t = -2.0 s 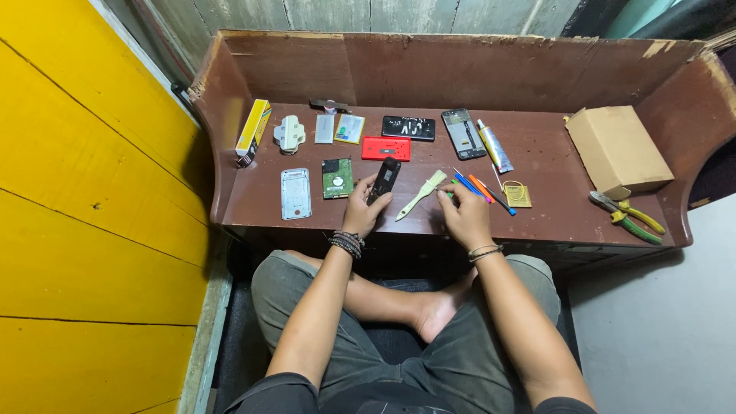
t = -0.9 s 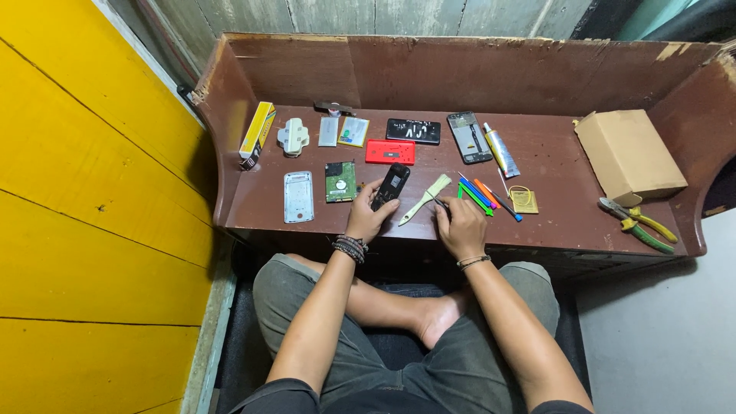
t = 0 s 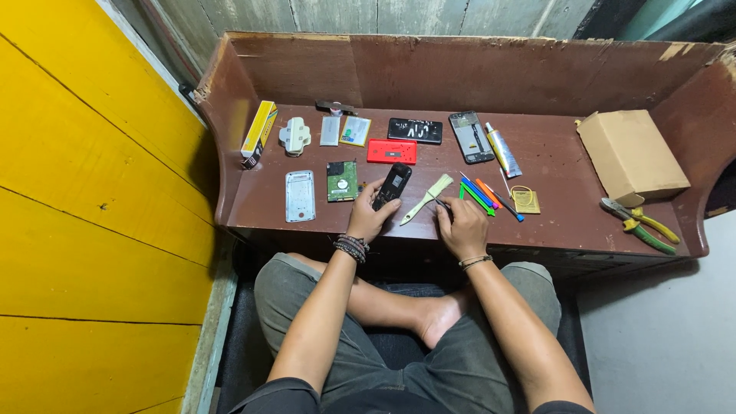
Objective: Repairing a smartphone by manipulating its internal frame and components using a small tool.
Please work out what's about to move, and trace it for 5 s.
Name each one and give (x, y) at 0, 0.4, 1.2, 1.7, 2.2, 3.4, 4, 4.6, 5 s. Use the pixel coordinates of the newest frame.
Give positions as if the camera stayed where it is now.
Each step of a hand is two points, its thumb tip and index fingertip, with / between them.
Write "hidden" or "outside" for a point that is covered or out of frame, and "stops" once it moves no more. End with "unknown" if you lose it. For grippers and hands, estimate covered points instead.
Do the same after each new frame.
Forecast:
black smartphone frame: (392, 186) (392, 187) (392, 186) (387, 184) (392, 185) (392, 186) (392, 186) (401, 178) (417, 186)
small thin screwdriver: (440, 202) (440, 203) (440, 203) (441, 193) (448, 191) (447, 192) (446, 192) (442, 186) (445, 185)
left hand: (400, 203)/(387, 180) (400, 203)/(387, 179) (400, 203)/(386, 179) (394, 197)/(384, 178) (399, 202)/(387, 179) (400, 202)/(387, 179) (399, 201)/(386, 180) (408, 190)/(397, 171) (418, 194)/(417, 179)
right hand: (438, 206)/(442, 202) (438, 206)/(442, 203) (438, 206)/(441, 203) (440, 198)/(443, 195) (446, 194)/(449, 190) (444, 196)/(445, 192) (443, 196)/(445, 192) (441, 193)/(440, 183) (452, 192)/(446, 186)

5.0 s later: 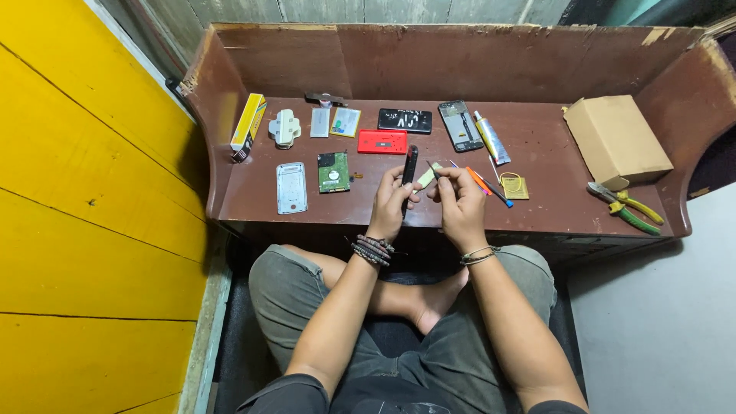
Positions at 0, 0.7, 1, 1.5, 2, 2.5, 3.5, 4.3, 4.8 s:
black smartphone frame: (408, 175) (416, 171) (414, 172) (408, 180) (408, 182) (409, 185) (400, 189) stops
small thin screwdriver: (435, 173) (441, 175) (442, 175) (440, 188) (439, 191) (442, 188) (430, 193) stops
left hand: (409, 183)/(408, 168) (434, 181)/(415, 157) (434, 187)/(405, 158) (424, 198)/(396, 159) (421, 202)/(395, 165) (422, 205)/(397, 168) (414, 207)/(386, 172) (411, 213)/(387, 172) (408, 215)/(386, 179)
right hand: (442, 179)/(437, 173) (442, 183)/(437, 170) (443, 184)/(439, 172) (448, 193)/(442, 183) (448, 193)/(440, 185) (446, 194)/(440, 188) (440, 195)/(432, 189) stops

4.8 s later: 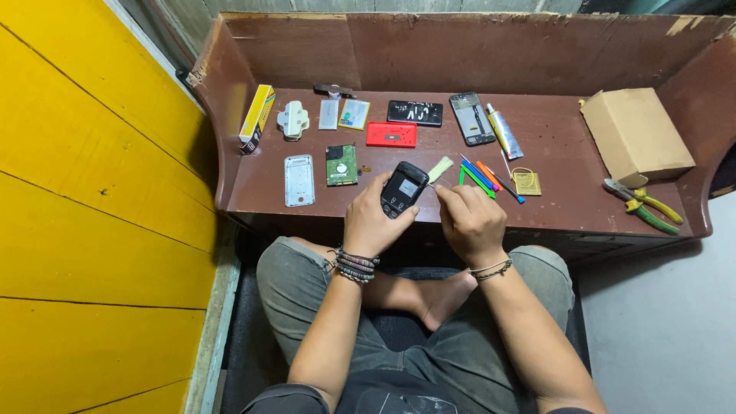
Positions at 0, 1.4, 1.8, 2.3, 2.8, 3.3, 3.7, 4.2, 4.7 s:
black smartphone frame: (403, 190) (391, 179) (386, 179) (382, 176) (385, 178) stops
small thin screwdriver: (436, 189) (419, 190) (413, 190) (426, 191) (444, 182) stops
left hand: (416, 214)/(393, 176) (411, 192)/(383, 158) (404, 193)/(380, 159) (399, 191)/(377, 159) (400, 195)/(380, 162) stops
right hand: (446, 190)/(439, 190) (422, 200)/(413, 184) (415, 199)/(408, 186) (435, 199)/(423, 187) (447, 188)/(441, 176) stops

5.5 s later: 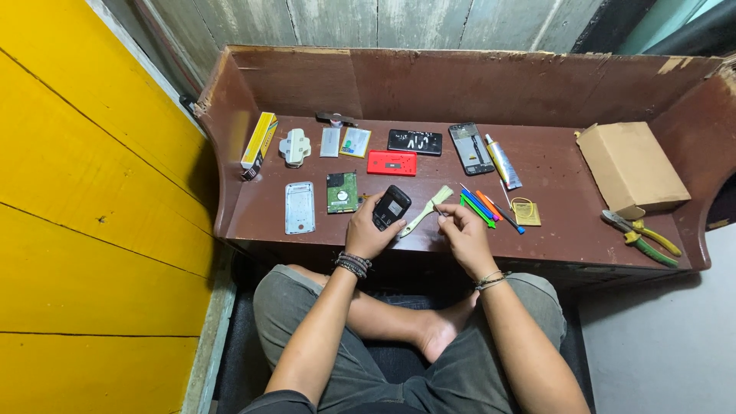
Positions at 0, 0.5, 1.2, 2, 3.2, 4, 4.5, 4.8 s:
black smartphone frame: (391, 208) (391, 208) (391, 208) (391, 209) (391, 210) (425, 211) (443, 212) (433, 202)
small thin screwdriver: (439, 212) (440, 212) (440, 213) (439, 213) (438, 213) (457, 204) (470, 205) (459, 209)
left hand: (404, 225)/(385, 194) (404, 225)/(385, 194) (404, 226)/(386, 194) (404, 226)/(385, 195) (404, 227)/(385, 195) (430, 232)/(425, 187) (449, 235)/(446, 189) (442, 223)/(432, 178)
right hand: (442, 218)/(437, 208) (442, 218)/(437, 208) (442, 218)/(437, 207) (442, 219)/(437, 207) (441, 219)/(436, 209) (453, 208)/(453, 203) (471, 207)/(464, 201) (461, 215)/(457, 200)

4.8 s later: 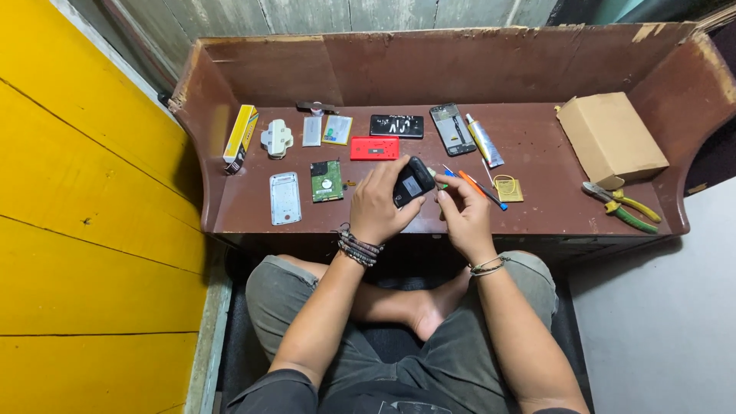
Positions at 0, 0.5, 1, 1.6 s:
black smartphone frame: (412, 182) (403, 177) (400, 187) (393, 193)
small thin screwdriver: (439, 187) (438, 191) (432, 204) (426, 207)
left hand: (422, 202)/(409, 158) (417, 194)/(400, 153) (406, 206)/(403, 164) (403, 211)/(396, 169)
right hand: (441, 193)/(436, 178) (439, 195)/(434, 184) (442, 205)/(432, 198) (436, 210)/(426, 202)

